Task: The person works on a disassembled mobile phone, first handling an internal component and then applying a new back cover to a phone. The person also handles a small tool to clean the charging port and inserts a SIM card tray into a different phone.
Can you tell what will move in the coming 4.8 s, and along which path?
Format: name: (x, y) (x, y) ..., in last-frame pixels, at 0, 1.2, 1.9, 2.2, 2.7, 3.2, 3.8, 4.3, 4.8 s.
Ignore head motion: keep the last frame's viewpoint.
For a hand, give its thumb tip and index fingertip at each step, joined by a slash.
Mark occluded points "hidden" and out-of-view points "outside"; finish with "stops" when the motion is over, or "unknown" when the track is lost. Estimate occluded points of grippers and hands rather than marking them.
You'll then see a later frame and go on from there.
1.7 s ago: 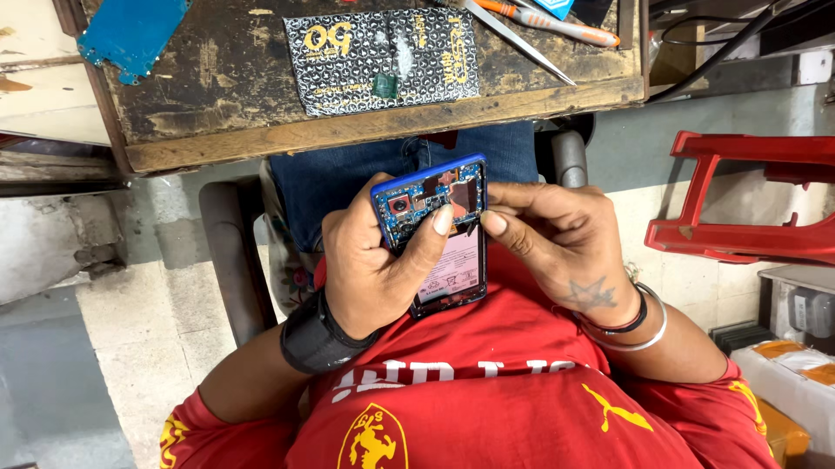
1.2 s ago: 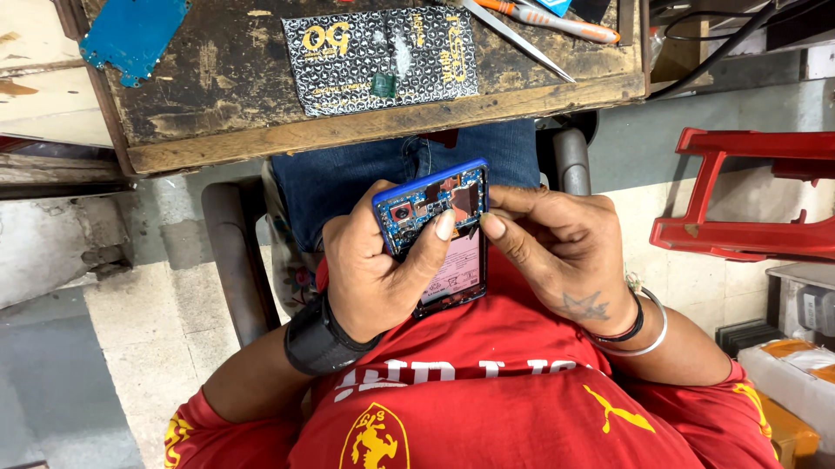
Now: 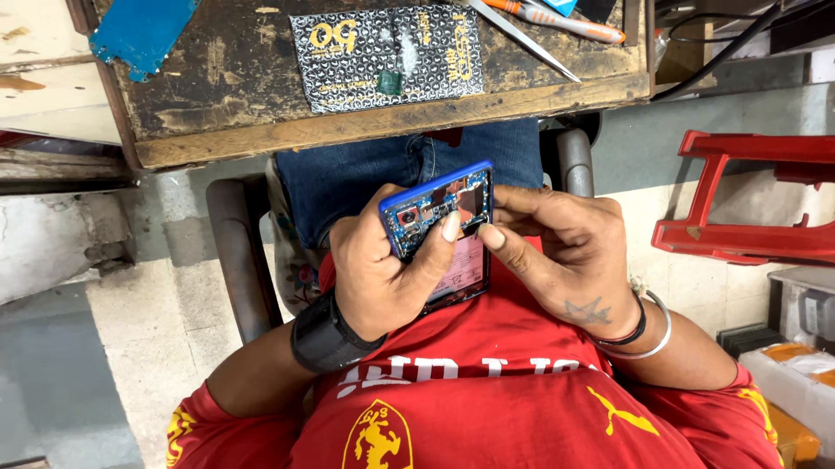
opened blue smartphone with exposed circuit board: (445, 241) (406, 170) (453, 213) (461, 222) stops
left hand: (455, 219)/(443, 208) (413, 187)/(407, 134) (446, 201)/(431, 170) (458, 211)/(446, 180) (458, 215)/(447, 180) (455, 209)/(444, 182) (457, 210)/(447, 184) stops

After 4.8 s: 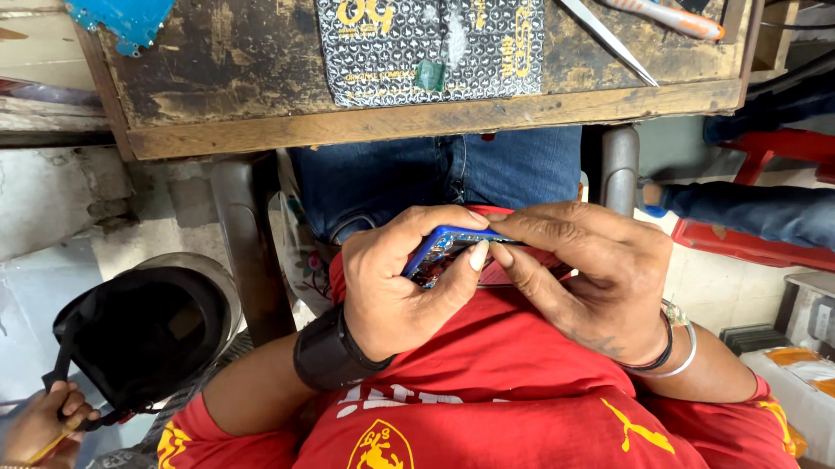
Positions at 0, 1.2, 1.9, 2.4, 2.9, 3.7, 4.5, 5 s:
opened blue smartphone with exposed circuit board: (483, 261) (486, 254) (488, 251) (491, 248) (488, 246) (483, 240) (487, 234) (492, 237)
left hand: (479, 245)/(470, 217) (476, 239)/(471, 207) (478, 234)/(473, 202) (478, 230)/(472, 196) (475, 227)/(472, 197) (462, 217)/(461, 186) (461, 212)/(460, 176) (467, 216)/(467, 176)
right hand: (501, 247)/(503, 219) (508, 259)/(510, 213) (497, 248)/(504, 213) (491, 242)/(499, 209) (492, 230)/(501, 203) (514, 243)/(489, 225) (522, 239)/(486, 214) (519, 236)/(502, 215)

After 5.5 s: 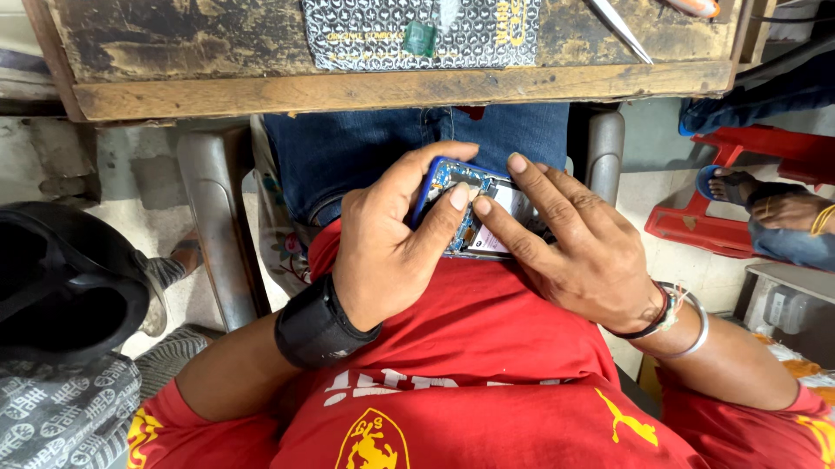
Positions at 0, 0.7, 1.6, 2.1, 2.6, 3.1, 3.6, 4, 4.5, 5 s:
opened blue smartphone with exposed circuit board: (485, 212) (484, 203) (477, 192) (481, 190) (477, 191) (485, 131) outside outside outside outside
left hand: (465, 189)/(467, 150) (451, 180)/(455, 141) (449, 177)/(439, 92) (452, 170)/(448, 84) (444, 165)/(442, 78) (438, 117)/outside outside outside outside outside
right hand: (507, 231)/(479, 201) (498, 239)/(469, 193) (482, 255)/(487, 196) (475, 248)/(471, 201) (470, 250)/(459, 201) (476, 209)/(472, 145) (476, 61)/outside (453, 41)/outside (452, 22)/outside (466, 10)/outside

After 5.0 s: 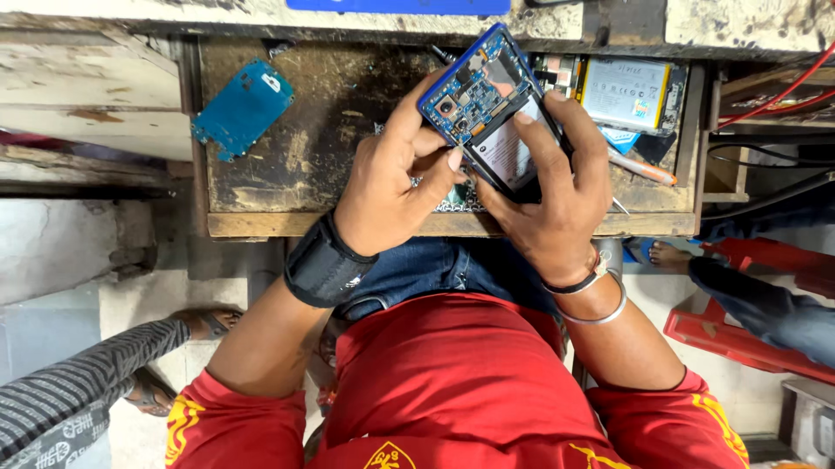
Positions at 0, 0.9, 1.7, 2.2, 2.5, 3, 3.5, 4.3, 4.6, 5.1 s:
left hand: (456, 155)/(442, 70) (449, 153)/(423, 64) (450, 147)/(425, 66) (450, 143)/(423, 67) (452, 141)/(425, 67) (446, 148)/(426, 53) (446, 149)/(432, 57) stops
right hand: (483, 165)/(526, 117) (482, 166)/(524, 120) (482, 165)/(523, 118) (483, 168)/(519, 120) (483, 169)/(495, 129) (467, 172)/(455, 151) (472, 172)/(465, 140) (474, 167)/(463, 136) (468, 174)/(465, 137) (464, 176)/(472, 138)

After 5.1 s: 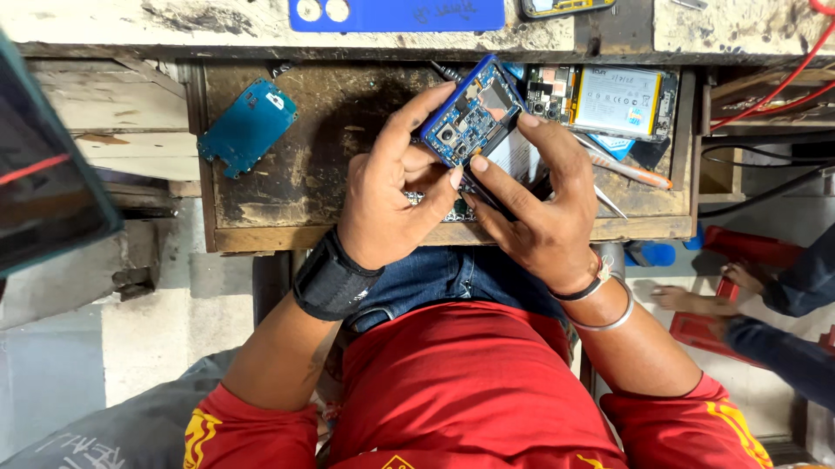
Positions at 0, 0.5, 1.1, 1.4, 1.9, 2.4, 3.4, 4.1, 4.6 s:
right hand: (471, 194)/(478, 159) (475, 182)/(482, 160) (476, 181)/(475, 160) (479, 182)/(465, 167) (479, 181)/(465, 166) (478, 182)/(465, 166) (477, 180)/(465, 165) (485, 180)/(469, 162) (487, 175)/(466, 158)

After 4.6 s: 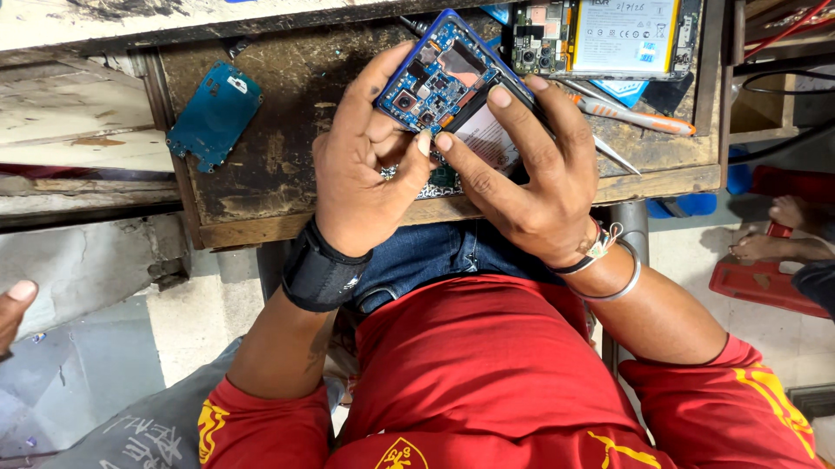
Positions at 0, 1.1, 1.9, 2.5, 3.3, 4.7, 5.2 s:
opened blue smartphone with exposed circuit board: (466, 104) (474, 98) (472, 98) (470, 102) (476, 101) (468, 107) outside
left hand: (430, 136)/(398, 58) (433, 133)/(400, 50) (434, 132)/(397, 50) (434, 133)/(398, 52) (438, 129)/(403, 46) (438, 137)/(411, 47) (431, 131)/(413, 49)
right hand: (470, 152)/(440, 138) (476, 153)/(449, 135) (478, 152)/(448, 134) (475, 155)/(445, 134) (478, 152)/(454, 133) (471, 160)/(452, 141) outside

